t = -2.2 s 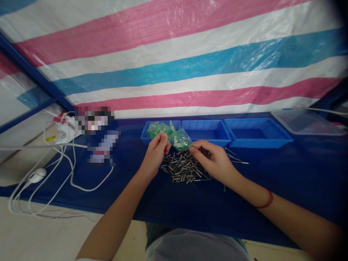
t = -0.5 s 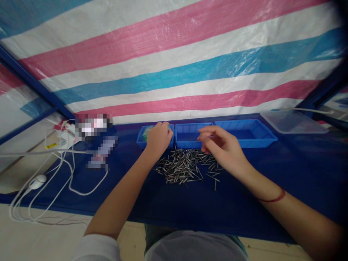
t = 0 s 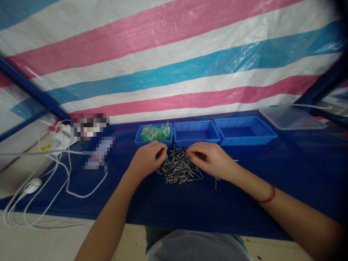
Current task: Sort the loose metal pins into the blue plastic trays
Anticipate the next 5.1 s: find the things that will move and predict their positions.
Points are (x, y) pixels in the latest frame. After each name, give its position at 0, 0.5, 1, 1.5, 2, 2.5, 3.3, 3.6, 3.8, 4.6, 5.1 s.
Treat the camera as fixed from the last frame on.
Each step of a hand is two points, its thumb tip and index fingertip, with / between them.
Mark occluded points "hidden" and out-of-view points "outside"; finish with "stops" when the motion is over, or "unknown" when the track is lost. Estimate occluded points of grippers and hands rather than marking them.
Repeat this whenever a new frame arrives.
small green plastic bag: hidden hidden (177, 170) (177, 171) hidden hidden (183, 155) (197, 156) (208, 160) (195, 143) (193, 140)
pile of metal pins: (181, 167) (181, 166) (181, 168) (176, 166) (173, 166) (172, 167) (178, 167) (180, 164) (181, 163) (186, 161) (186, 161)
left hand: (165, 150)/(168, 150) (167, 169)/(170, 167) (168, 171)/(170, 167) (221, 238)/(214, 216) (233, 244)/(244, 222) (230, 247)/(241, 224) (225, 222)/(230, 214) (223, 214)/(228, 210) (224, 213)/(227, 210) (186, 146)/(187, 149) (183, 141)/(183, 143)
right hand: (191, 155)/(188, 159) (185, 184)/(174, 170) (184, 175)/(185, 172) (185, 171)/(180, 171) (178, 174)/(180, 172) (177, 170)/(177, 170) (187, 149)/(186, 154) (195, 143)/(188, 137) (195, 146)/(196, 137) (204, 139)/(206, 146) (205, 135)/(200, 137)

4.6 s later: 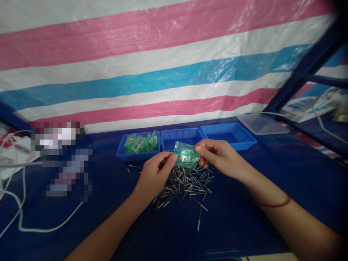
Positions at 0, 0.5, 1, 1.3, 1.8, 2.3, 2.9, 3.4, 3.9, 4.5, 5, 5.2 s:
small green plastic bag: (186, 155) (184, 152) (169, 140) (139, 138) (140, 142) stops
pile of metal pins: (182, 183) (182, 183) (182, 183) (182, 183) (182, 183) (179, 180) (184, 184) (185, 180) (187, 178) (188, 183) (181, 185) (188, 180)
left hand: (177, 159)/(178, 162) (173, 153)/(173, 155) (158, 146)/(158, 145) (133, 137)/(128, 130) (138, 152)/(130, 147) (153, 189)/(143, 166) (186, 216)/(170, 168) (198, 212)/(182, 168) (201, 198)/(188, 168) (198, 227)/(180, 165) (190, 199)/(171, 159) (192, 200)/(178, 167)
right hand: (196, 150)/(197, 158) (196, 146)/(191, 148) (201, 143)/(200, 136) (202, 145)/(200, 136) (202, 162)/(200, 151) (207, 194)/(204, 165) (194, 209)/(191, 168) (194, 188)/(192, 171) (200, 181)/(199, 177) (200, 168)/(201, 172) (178, 174)/(173, 168) (205, 185)/(200, 162)

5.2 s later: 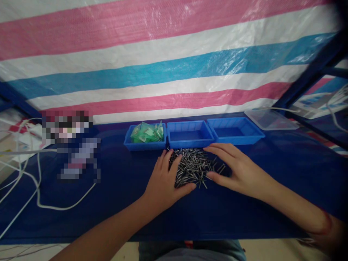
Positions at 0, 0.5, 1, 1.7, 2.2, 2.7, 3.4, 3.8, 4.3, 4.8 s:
pile of metal pins: (191, 167) (195, 167) (190, 168) (183, 165) (183, 164) (189, 164) (184, 169) (185, 173) stops
thin metal pin: hidden hidden hidden hidden hidden hidden hidden (180, 150) (183, 151) (181, 134)
left hand: (194, 187)/(181, 156) (206, 189)/(196, 157) (206, 190)/(191, 155) (189, 173)/(183, 151) (188, 175)/(181, 154) (196, 175)/(183, 150) (199, 174)/(189, 150) (186, 164)/(179, 149) (183, 157)/(182, 156) (180, 136)/(180, 134)
right hand: (207, 173)/(203, 152) (214, 176)/(209, 171) (196, 167)/(191, 164) (187, 166)/(182, 163) (188, 164)/(184, 157) (204, 158)/(197, 156) (187, 165)/(184, 166) (184, 152)/(181, 150) (185, 151)/(182, 156) (183, 136)/(181, 139)

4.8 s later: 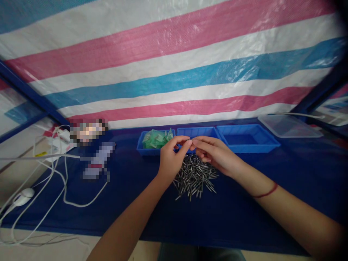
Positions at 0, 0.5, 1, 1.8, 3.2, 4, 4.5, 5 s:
thin metal pin: (192, 141) (197, 142) (198, 144) hidden hidden hidden hidden (202, 139)
left hand: (191, 143)/(190, 140) (194, 153)/(194, 145) (185, 158)/(190, 157) (192, 156)/(194, 156) (190, 166)/(193, 167) (193, 156)/(195, 157) (194, 160)/(194, 151) (192, 153)/(191, 151)
right hand: (194, 143)/(192, 146) (201, 141)/(202, 144) (199, 144)/(197, 146) (193, 162)/(194, 165) (204, 137)/(204, 135) (196, 154)/(193, 156) (192, 156)/(193, 156) (192, 154)/(191, 159)

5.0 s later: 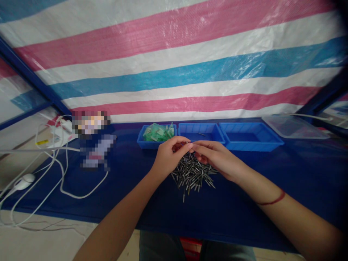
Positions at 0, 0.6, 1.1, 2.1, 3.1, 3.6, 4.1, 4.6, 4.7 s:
thin metal pin: (191, 144) (192, 142) hidden hidden (201, 138) stops
thin metal pin: hidden hidden hidden hidden hidden (194, 158) (189, 144) (188, 142) (188, 140)
left hand: (192, 146)/(190, 144) (189, 145)/(190, 143) (186, 147)/(187, 145) (195, 163)/(192, 162) (197, 162)/(196, 162) (195, 159)/(194, 159) (189, 147)/(189, 148) (188, 146)/(188, 143) (188, 146)/(188, 144)
right hand: (191, 147)/(190, 152) (193, 145)/(192, 144) (201, 133)/(202, 127) (198, 148)/(194, 141) unknown

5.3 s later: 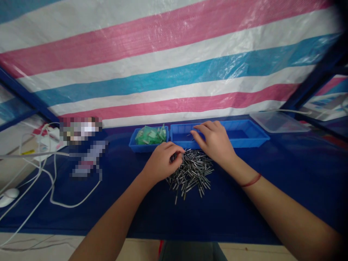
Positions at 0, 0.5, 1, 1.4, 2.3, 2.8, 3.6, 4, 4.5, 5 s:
thin metal pin: hidden hidden hidden hidden hidden hidden hidden (188, 151) (186, 143) (186, 146)
left hand: (180, 155)/(184, 155) (189, 172)/(188, 170) (187, 174)/(185, 171) (182, 152)/(183, 154) (184, 150)/(186, 148) (183, 149)/(187, 149) (187, 165)/(186, 163) (187, 157)/(187, 158) (183, 149)/(185, 144) (185, 150)/(185, 149)
right hand: (193, 133)/(193, 130) (190, 148)/(187, 147) (186, 154)/(186, 157) (184, 155)/(184, 159) (185, 150)/(185, 157) (189, 150)/(189, 152) (194, 144)/(191, 136) (191, 148)/(191, 154) (185, 149)/(185, 151) (182, 154)/(182, 158)

